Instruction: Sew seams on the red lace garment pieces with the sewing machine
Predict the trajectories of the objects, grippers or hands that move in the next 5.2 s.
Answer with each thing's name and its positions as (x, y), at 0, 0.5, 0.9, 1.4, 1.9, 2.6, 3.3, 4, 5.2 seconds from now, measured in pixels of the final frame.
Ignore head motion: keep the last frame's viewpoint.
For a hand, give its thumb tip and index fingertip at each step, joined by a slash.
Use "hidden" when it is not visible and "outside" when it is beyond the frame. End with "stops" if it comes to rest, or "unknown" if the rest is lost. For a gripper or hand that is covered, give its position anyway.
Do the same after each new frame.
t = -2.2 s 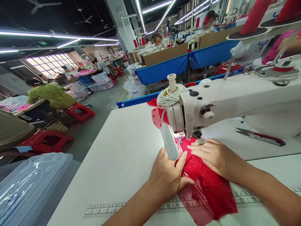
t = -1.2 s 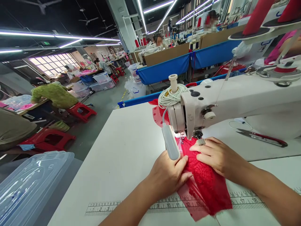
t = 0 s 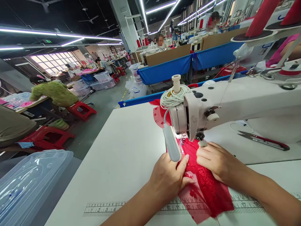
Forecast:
red lace and mesh garment piece: (205, 182) (204, 181) (203, 168) (203, 172) (200, 176) (198, 175) (198, 175) (198, 175) (196, 162)
left hand: (197, 182)/(187, 156) (199, 184)/(188, 156) (198, 183)/(188, 155) (198, 185)/(188, 156) (197, 185)/(188, 156) (193, 174)/(186, 152) (197, 184)/(186, 154) (198, 183)/(184, 152) (190, 175)/(191, 178)
right hand: (210, 159)/(208, 169) (203, 145)/(207, 145) (208, 133)/(210, 139) (206, 146)/(204, 143) (198, 163)/(197, 167) (197, 159)/(194, 161) (200, 157)/(193, 156) (200, 154)/(196, 158) (216, 174)/(200, 166)

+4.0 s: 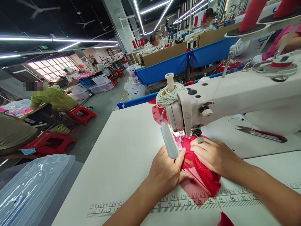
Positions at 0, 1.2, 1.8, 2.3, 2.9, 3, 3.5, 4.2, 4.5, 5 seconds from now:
red lace and mesh garment piece: (198, 171) (195, 158) (193, 162) (189, 159) (193, 143) (195, 144) (197, 143) (194, 154) (197, 162) (197, 167)
left hand: (198, 179)/(184, 149) (190, 172)/(191, 175) (195, 179)/(192, 180) (174, 161)/(182, 161) (185, 150)/(174, 149) (185, 155)/(174, 151) (183, 148)/(175, 151) (174, 155)/(177, 159) (178, 154)/(181, 160) (180, 158)/(187, 152)
right hand: (199, 151)/(196, 155) (216, 169)/(199, 162) (205, 158)/(198, 162) (200, 157)/(193, 155) (206, 145)/(196, 138) (206, 145)/(196, 138) (207, 139)/(200, 133) (209, 145)/(200, 147) (206, 155)/(198, 159) (202, 154)/(195, 161)

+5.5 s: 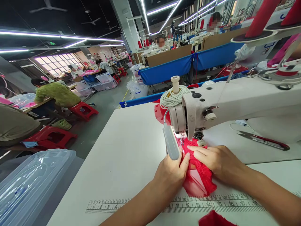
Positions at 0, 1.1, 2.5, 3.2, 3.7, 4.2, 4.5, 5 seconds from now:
red lace and mesh garment piece: (197, 168) (195, 166) (194, 166) (193, 164) (193, 162) (190, 152) (190, 153) (193, 159)
left hand: (180, 160)/(186, 153) (175, 158)/(184, 150) (177, 158)/(184, 152) (176, 158)/(183, 150) (177, 162)/(182, 167) (180, 157)/(184, 160) (187, 157)/(185, 164) (178, 163)/(188, 165)
right hand: (201, 155)/(192, 156) (200, 152)/(202, 160) (202, 149)/(202, 158) (209, 151)/(200, 156) (201, 155)/(199, 159) (192, 149)/(207, 159) (192, 155)/(203, 162) (207, 158)/(200, 162)

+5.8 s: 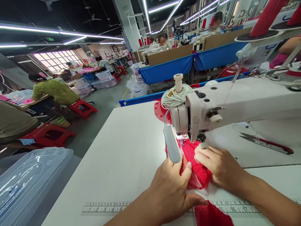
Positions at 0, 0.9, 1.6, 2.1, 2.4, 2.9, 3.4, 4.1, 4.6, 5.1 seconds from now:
red lace and mesh garment piece: (193, 163) (192, 160) (190, 158) (189, 156) (189, 153) (189, 152) (188, 149) (185, 147) stops
left hand: (214, 210)/(189, 172) (209, 200)/(187, 161) (212, 208)/(188, 160) (211, 204)/(187, 155) (215, 209)/(190, 157) (218, 211)/(188, 158) (214, 206)/(187, 155) (216, 207)/(189, 159) (214, 201)/(187, 157) (208, 189)/(185, 152)
right hand: (208, 160)/(203, 167) (212, 160)/(202, 161) (214, 159)/(201, 160) (210, 155)/(197, 155) (210, 157)/(200, 161) (210, 155)/(203, 160) (209, 150)/(206, 156) (203, 160)/(195, 165) (204, 159)/(197, 164) (201, 156)/(196, 161)

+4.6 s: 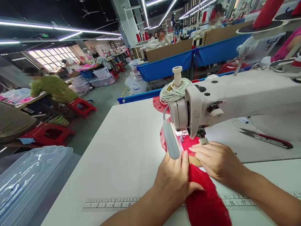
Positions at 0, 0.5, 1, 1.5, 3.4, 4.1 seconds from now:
red lace and mesh garment piece: (185, 143) (185, 141) (184, 140) (184, 140) (169, 128) (158, 133)
red lace and mesh garment piece: (206, 198) (206, 198) (206, 198) (206, 198) (206, 198) (201, 220)
left hand: (213, 195)/(186, 154) (208, 184)/(185, 148) (209, 185)/(187, 152) (209, 184)/(186, 149) (167, 129)/(171, 123) (166, 192)/(170, 186)
right hand: (203, 155)/(196, 160) (201, 153)/(196, 157) (202, 155)/(190, 155) (201, 153)/(189, 153) (204, 141)/(192, 141) (193, 185)/(202, 194)

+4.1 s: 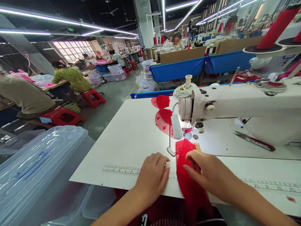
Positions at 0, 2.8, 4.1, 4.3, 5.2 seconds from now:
red lace and mesh garment piece: (190, 176) (189, 171) (196, 175) (190, 175) (197, 173)
left hand: (166, 167)/(170, 164) (180, 164)/(184, 169) (193, 153)/(190, 159) (193, 153)/(184, 158) (183, 158)/(190, 161)

